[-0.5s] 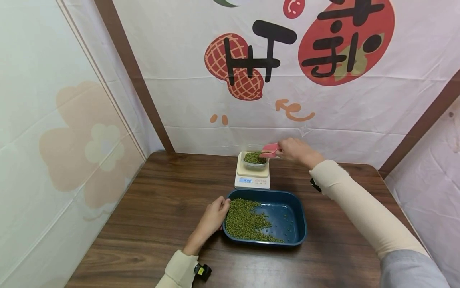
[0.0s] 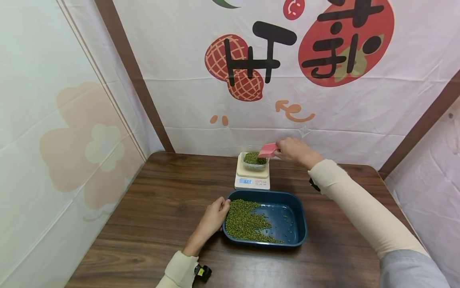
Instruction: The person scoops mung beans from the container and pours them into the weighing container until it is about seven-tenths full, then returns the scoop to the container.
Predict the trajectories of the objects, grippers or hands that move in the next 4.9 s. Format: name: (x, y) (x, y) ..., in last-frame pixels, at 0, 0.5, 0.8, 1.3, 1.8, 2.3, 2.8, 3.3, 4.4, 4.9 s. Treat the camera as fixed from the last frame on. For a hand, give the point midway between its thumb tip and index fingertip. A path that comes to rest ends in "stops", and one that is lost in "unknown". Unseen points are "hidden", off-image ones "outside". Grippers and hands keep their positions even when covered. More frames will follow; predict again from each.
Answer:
pink plastic scoop: (268, 150) (269, 151) (269, 152) (265, 158) (264, 163) (261, 169) (262, 180) (268, 191) (293, 211) (291, 216)
right hand: (269, 153) (270, 154) (270, 155) (267, 161) (267, 165) (266, 171) (268, 181) (276, 193) (300, 211) (294, 215)

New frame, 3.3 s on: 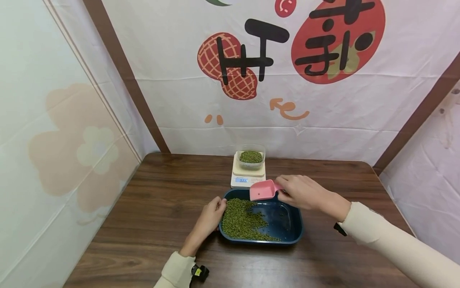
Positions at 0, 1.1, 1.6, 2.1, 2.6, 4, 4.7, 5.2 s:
pink plastic scoop: (263, 190) (289, 209) (286, 214) (280, 217) (272, 218) (258, 218) (251, 218) (245, 220)
right hand: (271, 191) (296, 209) (290, 213) (281, 216) (274, 217) (258, 217) (252, 219) (246, 221)

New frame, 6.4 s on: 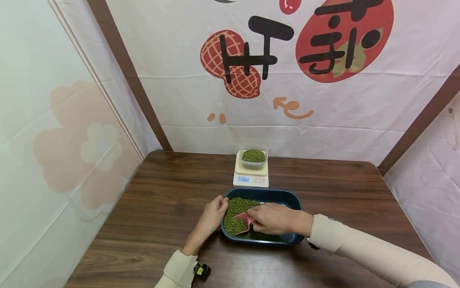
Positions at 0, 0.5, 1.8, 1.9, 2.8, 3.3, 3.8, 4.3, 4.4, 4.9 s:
pink plastic scoop: (241, 223) hidden (248, 210) (248, 209) (251, 195) (254, 189) (255, 182) (255, 175) (256, 173) (257, 168)

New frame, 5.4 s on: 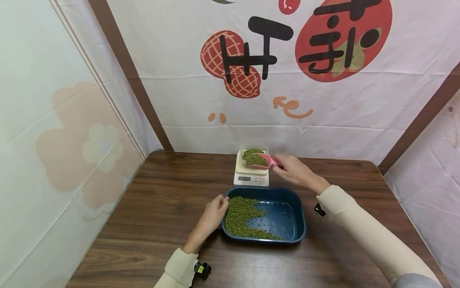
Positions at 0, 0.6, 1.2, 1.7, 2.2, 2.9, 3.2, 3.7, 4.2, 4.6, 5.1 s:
pink plastic scoop: (259, 162) (260, 157) (262, 153) (263, 152) (264, 152) (264, 152) (265, 152) (266, 151) (265, 151) (265, 149) (266, 147)
right hand: (263, 166) (264, 162) (266, 157) (267, 157) (267, 156) (267, 154) (268, 154) (268, 154) (267, 153) (266, 152) (267, 149)

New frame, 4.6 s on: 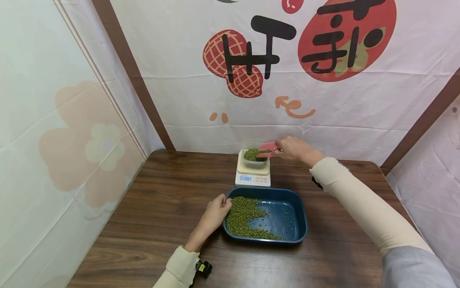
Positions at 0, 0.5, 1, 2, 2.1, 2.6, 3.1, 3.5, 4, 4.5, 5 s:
pink plastic scoop: (267, 149) (268, 147) (269, 146) (267, 150) (266, 151) (265, 155) (258, 161) (255, 167) (254, 177) (252, 189) (253, 201)
right hand: (268, 152) (269, 149) (269, 148) (269, 153) (269, 153) (267, 157) (263, 162) (260, 168) (259, 178) (259, 190) (259, 202)

